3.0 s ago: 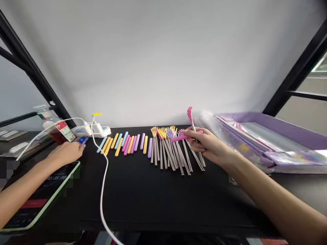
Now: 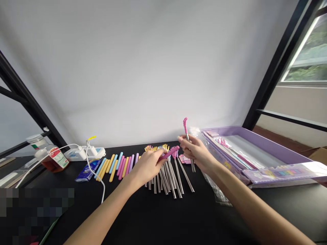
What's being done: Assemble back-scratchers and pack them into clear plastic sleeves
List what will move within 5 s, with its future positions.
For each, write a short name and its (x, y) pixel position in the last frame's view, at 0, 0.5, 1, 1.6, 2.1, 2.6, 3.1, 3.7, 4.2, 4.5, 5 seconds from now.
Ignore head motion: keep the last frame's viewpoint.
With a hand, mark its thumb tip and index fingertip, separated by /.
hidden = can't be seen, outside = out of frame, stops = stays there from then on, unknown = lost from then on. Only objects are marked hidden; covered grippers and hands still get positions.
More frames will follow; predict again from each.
pink claw back-scratcher with telescopic metal shaft: (188, 136) (188, 143) (192, 140) (193, 141) (186, 147) (180, 147) (181, 155) stops
pink handle grip: (169, 153) (162, 157) (163, 157) (159, 157) (157, 155) (143, 154) (148, 159) (155, 156) (154, 160) (157, 160) (157, 160)
left hand: (168, 158)/(170, 156) (164, 152)/(161, 158) (166, 159)/(168, 159) (164, 157)/(165, 153) (160, 157)/(161, 153) (151, 154)/(153, 154) (159, 161)/(159, 157) (156, 153)/(147, 166) (163, 160)/(154, 167) (164, 162)/(158, 166) (164, 159)/(159, 170)
right hand: (178, 139)/(180, 142) (186, 135)/(181, 143) (192, 135)/(191, 140) (191, 137)/(191, 141) (182, 145)/(178, 147) (184, 146)/(186, 146) (182, 155)/(183, 156) (181, 154)/(179, 154) (181, 156)/(181, 158) (181, 157)/(183, 162) (181, 155)/(180, 155)

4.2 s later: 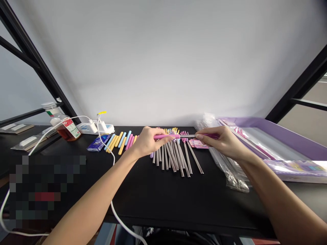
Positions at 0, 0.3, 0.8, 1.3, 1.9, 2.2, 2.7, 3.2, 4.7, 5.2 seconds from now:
pink handle grip: (166, 137) (169, 138) (168, 138) (168, 141) (172, 144) (170, 143) (169, 140) (169, 140) (170, 144) (169, 139)
left hand: (176, 138)/(164, 145) (177, 140)/(169, 144) (177, 137)/(169, 148) (174, 144)/(168, 144) (177, 146)/(166, 146) (177, 145)/(169, 146) (179, 142)/(175, 147) (175, 142)/(173, 142) (178, 147)/(173, 149) (178, 139)/(178, 133)
right hand: (196, 136)/(194, 139) (196, 136)/(196, 144) (195, 135)/(193, 137) (192, 141)/(191, 145) (192, 142)/(194, 149) (191, 142)/(193, 148) (195, 139)/(190, 141) (195, 141)/(191, 143) (190, 141)/(192, 147) (191, 132)/(190, 135)

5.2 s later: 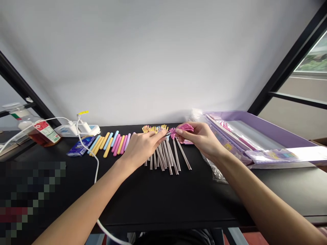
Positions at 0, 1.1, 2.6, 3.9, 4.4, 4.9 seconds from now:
pink claw back-scratcher with telescopic metal shaft: (178, 131) (198, 120) (197, 120) (206, 122) (178, 124) (194, 121)
pink handle grip: (156, 137) (92, 138) (164, 127) (110, 132) (152, 132) (154, 133)
left hand: (165, 137)/(166, 131) (150, 130)/(148, 133) (164, 129)/(163, 129) (126, 131)/(127, 134) (165, 130)/(164, 135) (117, 133)/(119, 132)
right hand: (176, 129)/(176, 133) (242, 111)/(243, 111) (205, 112)/(205, 121) (266, 108)/(263, 113) (173, 119)/(176, 128) (258, 112)/(253, 117)

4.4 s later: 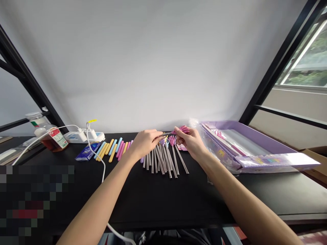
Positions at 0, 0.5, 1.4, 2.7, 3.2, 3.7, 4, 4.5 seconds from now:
pink claw back-scratcher with telescopic metal shaft: (176, 132) (190, 129) (177, 129) (164, 123) (169, 125) (171, 126) (160, 122) (155, 118)
pink handle grip: (153, 139) (155, 140) (159, 141) (163, 152) (161, 154) (164, 159) (162, 150) (168, 137)
clear plastic sleeve: hidden hidden hidden (185, 129) (171, 156) (170, 159) (164, 147) (157, 137)
left hand: (165, 137)/(164, 141) (122, 139)/(123, 139) (170, 139)/(169, 143) (168, 131)/(170, 137) (170, 135)/(173, 139) (175, 141)/(174, 142) (167, 133)/(163, 135) (155, 124)/(160, 129)
right hand: (172, 128)/(174, 135) (243, 122)/(239, 126) (190, 120)/(184, 131) (171, 148)/(165, 149) (175, 144)/(170, 136) (176, 133)/(175, 138) (163, 151)/(171, 151) (168, 141)/(170, 144)

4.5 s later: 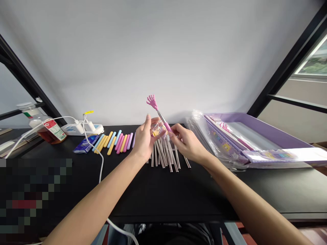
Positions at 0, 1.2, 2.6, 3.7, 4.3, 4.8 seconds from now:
pink claw back-scratcher with telescopic metal shaft: (156, 109) (174, 131) (153, 125) (136, 116) (143, 120) (155, 116)
pink handle grip: (169, 129) (202, 130) (179, 134) (161, 131) (167, 136) (170, 142)
clear plastic sleeve: (158, 129) (142, 128) (145, 122) (148, 123) (153, 128) (161, 129)
left hand: (155, 115)/(161, 120) (158, 127)/(158, 119) (165, 125)/(164, 122) (160, 124)/(160, 115) (166, 129)/(166, 120) (175, 135)/(166, 113)
right hand: (169, 134)/(171, 137) (195, 131)/(195, 132) (179, 135)/(181, 131) (179, 137)/(182, 142) (176, 143)/(180, 141) (174, 155)/(182, 152)

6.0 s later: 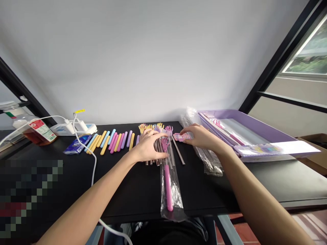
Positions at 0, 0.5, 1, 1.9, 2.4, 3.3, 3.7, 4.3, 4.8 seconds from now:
pink claw back-scratcher with telescopic metal shaft: (166, 150) (167, 155) (167, 156) (166, 157) stops
pink handle grip: (169, 188) (172, 199) (170, 195) (172, 199) (172, 199) (172, 200) (172, 200) (176, 204) (176, 202)
clear plastic sleeve: (169, 177) (171, 189) (170, 186) (171, 188) (170, 188) (171, 189) (171, 189) (173, 190) (173, 190)
pink label card: (182, 137) (181, 137) (183, 136) (174, 136) (174, 133) (174, 132) (172, 136) (172, 136) (166, 133)
left hand: (168, 156)/(169, 138) (170, 164)/(166, 143) (170, 143)/(164, 138) (166, 132)/(165, 132) (166, 125)/(165, 135) (170, 132)/(169, 130) (166, 127)/(168, 128) (167, 129)/(165, 129) (165, 135)/(168, 128)
right hand: (186, 140)/(180, 136) (184, 142)/(184, 139) (184, 140)/(182, 136) (175, 137)/(173, 132) (172, 132)/(173, 133) (174, 131)/(170, 133) (171, 135)/(167, 136) (173, 137)/(172, 134) (168, 143)/(176, 132)

